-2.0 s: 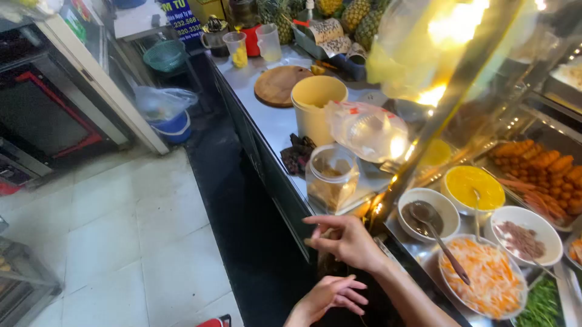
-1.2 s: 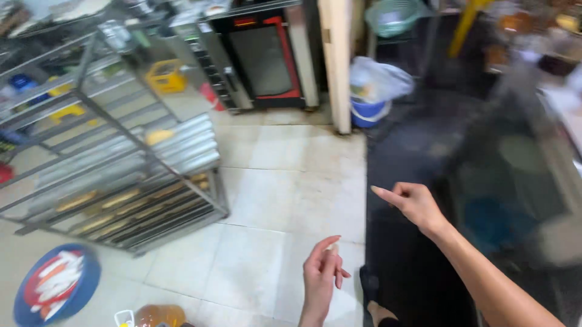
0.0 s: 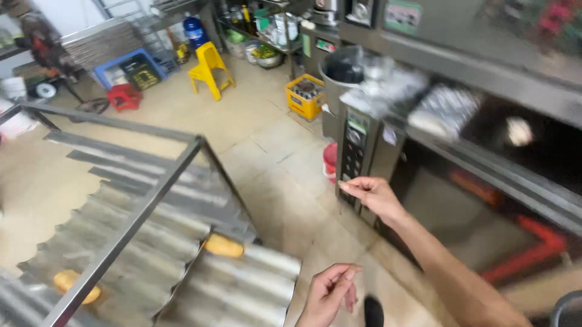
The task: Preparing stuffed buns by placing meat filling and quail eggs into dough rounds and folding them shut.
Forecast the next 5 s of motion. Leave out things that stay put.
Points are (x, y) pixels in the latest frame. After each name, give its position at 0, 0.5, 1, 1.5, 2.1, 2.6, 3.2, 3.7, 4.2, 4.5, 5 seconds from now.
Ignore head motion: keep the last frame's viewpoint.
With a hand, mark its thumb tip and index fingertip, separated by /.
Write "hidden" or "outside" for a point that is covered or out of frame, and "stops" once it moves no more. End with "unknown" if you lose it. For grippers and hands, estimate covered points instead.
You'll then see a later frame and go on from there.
left hand: (349, 275)/(361, 272) (284, 143)/(289, 142) (235, 68)/(239, 68) (215, 34)/(219, 35) outside outside outside outside outside outside outside
right hand: (345, 187)/(343, 188) (252, 88)/(251, 92) (234, 42)/(235, 47) (224, 8)/(225, 15) outside outside outside outside outside outside outside

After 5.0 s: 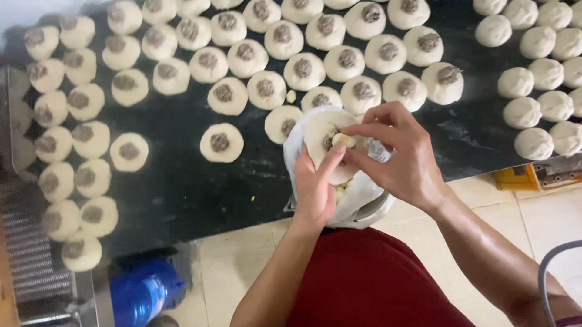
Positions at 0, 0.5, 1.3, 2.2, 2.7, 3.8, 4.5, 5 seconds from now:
stuffed dough bun: (329, 141) (388, 108) (396, 108) (413, 111) (414, 104) (426, 110) (413, 110) (509, 63)
peeled quail egg: (343, 141) (387, 104) hidden hidden hidden hidden hidden hidden
left hand: (340, 145)/(336, 125) (379, 101)/(382, 93) (395, 110)/(391, 101) (399, 126)/(406, 102) (400, 101)/(401, 113) (409, 110)/(420, 96) (423, 116)/(408, 117) (278, 88)/(282, 84)
right hand: (346, 155)/(349, 128) (411, 138)/(413, 119) (427, 122)/(426, 109) (428, 124)/(427, 113) (429, 129)/(427, 116) (425, 128)/(419, 114) (412, 143)/(415, 121) (494, 77)/(498, 70)

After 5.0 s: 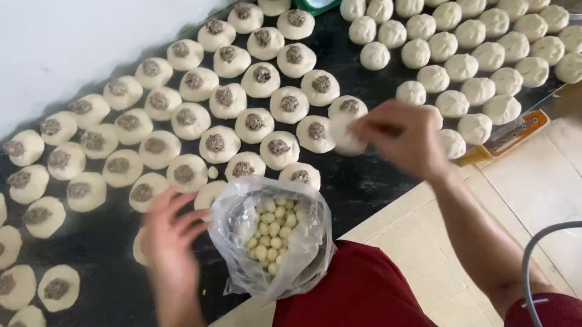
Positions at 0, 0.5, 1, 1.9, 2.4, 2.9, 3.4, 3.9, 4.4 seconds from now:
stuffed dough bun: (347, 133) (376, 79) (373, 86) stops
stuffed dough bun: (142, 246) (142, 246) (118, 267) outside (177, 292) (206, 273) (217, 256) (244, 253) (258, 241)
peeled quail egg: hidden hidden hidden hidden (242, 232) (248, 224) (249, 214) (268, 219) hidden
left hand: (160, 206)/(176, 189) (128, 248)/(131, 249) (162, 233)/(150, 243) (162, 258)/(174, 234) (232, 235)/(233, 213) (252, 229)/(248, 209) (245, 221)/(243, 200) (268, 226)/(263, 202) (279, 218)/(280, 197)
right hand: (358, 130)/(360, 122) (375, 74)/(380, 70) unknown

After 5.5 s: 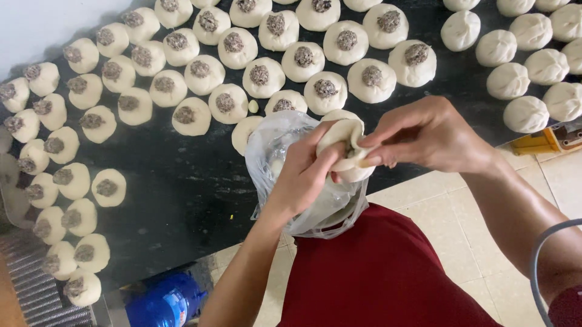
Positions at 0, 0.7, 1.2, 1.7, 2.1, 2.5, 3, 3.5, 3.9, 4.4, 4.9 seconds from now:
stuffed dough bun: (346, 148) (339, 155) (326, 158) (319, 147) (335, 138) (441, 111) (473, 77) (459, 70) stops
stuffed dough bun: (191, 116) (191, 116) (191, 116) (191, 116) (191, 116) (191, 116) (194, 116) (179, 118) (177, 168) (198, 165) (216, 143)
peeled quail egg: (253, 106) (253, 106) (253, 106) (253, 106) (253, 106) (253, 106) (253, 106) (253, 106) (253, 106) (230, 99) (212, 139)
left hand: (337, 144)/(351, 125) (324, 145)/(338, 126) (274, 128)/(330, 125) (317, 134)/(327, 123) (258, 114)/(293, 102) (165, 120)/(171, 132) (195, 115)/(188, 116) (195, 121)/(165, 117) (160, 169)/(165, 156) (179, 159)/(192, 148) (218, 144)/(227, 123)
right hand: (375, 159)/(365, 146) (357, 152)/(352, 140) (351, 162)/(338, 150) (333, 171)/(331, 134) (370, 144)/(370, 134) (456, 112)/(462, 109) (485, 75)/(493, 71) (377, 95)/(377, 88) (252, 106)/(249, 100) (229, 110)/(224, 100) (214, 156)/(195, 130)

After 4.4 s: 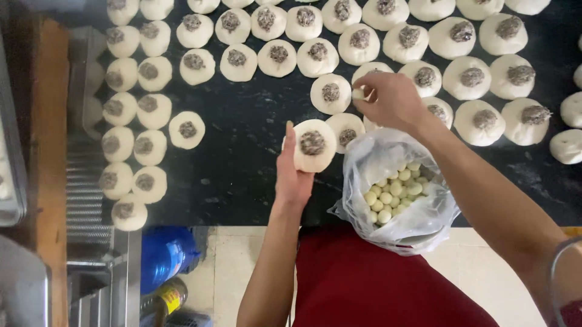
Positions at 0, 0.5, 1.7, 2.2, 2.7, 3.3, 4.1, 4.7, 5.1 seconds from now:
stuffed dough bun: (312, 145) (352, 131) (383, 166) (385, 172) (395, 172) (399, 175) (403, 174) (390, 171) (377, 163)
peeled quail egg: (358, 94) (365, 130) (380, 154) (381, 163) hidden hidden hidden hidden hidden
left hand: (298, 133)/(307, 126) (364, 137)/(370, 119) (381, 160)/(390, 137) (381, 166)/(397, 155) (389, 169)/(404, 162) (389, 173)/(406, 170) (372, 154)/(398, 158) (376, 165)/(407, 156) (355, 123)/(390, 151)
right hand: (357, 104)/(354, 92) (366, 148)/(366, 119) (411, 188)/(417, 169) (409, 194)/(415, 177) (410, 197)/(413, 182) (408, 202)/(411, 191) (417, 193)/(423, 181) (397, 192)/(396, 181) (371, 203)/(395, 150)

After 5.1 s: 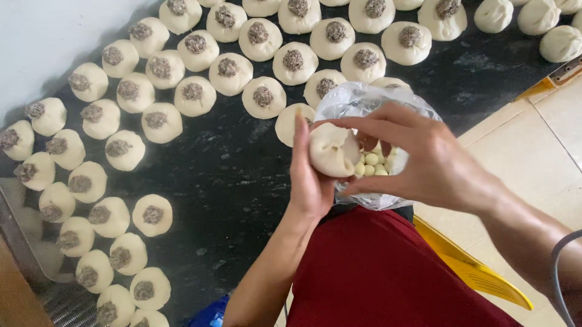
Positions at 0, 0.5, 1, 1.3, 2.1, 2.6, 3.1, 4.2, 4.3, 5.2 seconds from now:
stuffed dough bun: (334, 150) (342, 156) (511, 83) (542, 39) (511, 41) stops
stuffed dough bun: (291, 124) (291, 124) (291, 124) (300, 120) (304, 118) (304, 130) (268, 134) (321, 126) (324, 130) (348, 148)
peeled quail egg: hidden hidden hidden hidden hidden (366, 124) (351, 119) (322, 119) (329, 125) hidden
left hand: (292, 122)/(341, 126) (316, 130)/(348, 115) (268, 130)/(266, 133) (312, 132)/(281, 119) (319, 123)/(293, 115) (320, 134)/(299, 116) (250, 129)/(262, 117) (319, 123)/(321, 104) (327, 128)/(324, 106) (349, 143)/(361, 127)
right hand: (355, 189)/(343, 125) (358, 171)/(359, 158) (503, 89)/(511, 87) (534, 41)/(545, 42) (401, 121)/(401, 112) (363, 130)/(365, 114) (351, 131)/(349, 108) (360, 143)/(355, 112) (366, 142)/(361, 113) (374, 149)/(365, 120)

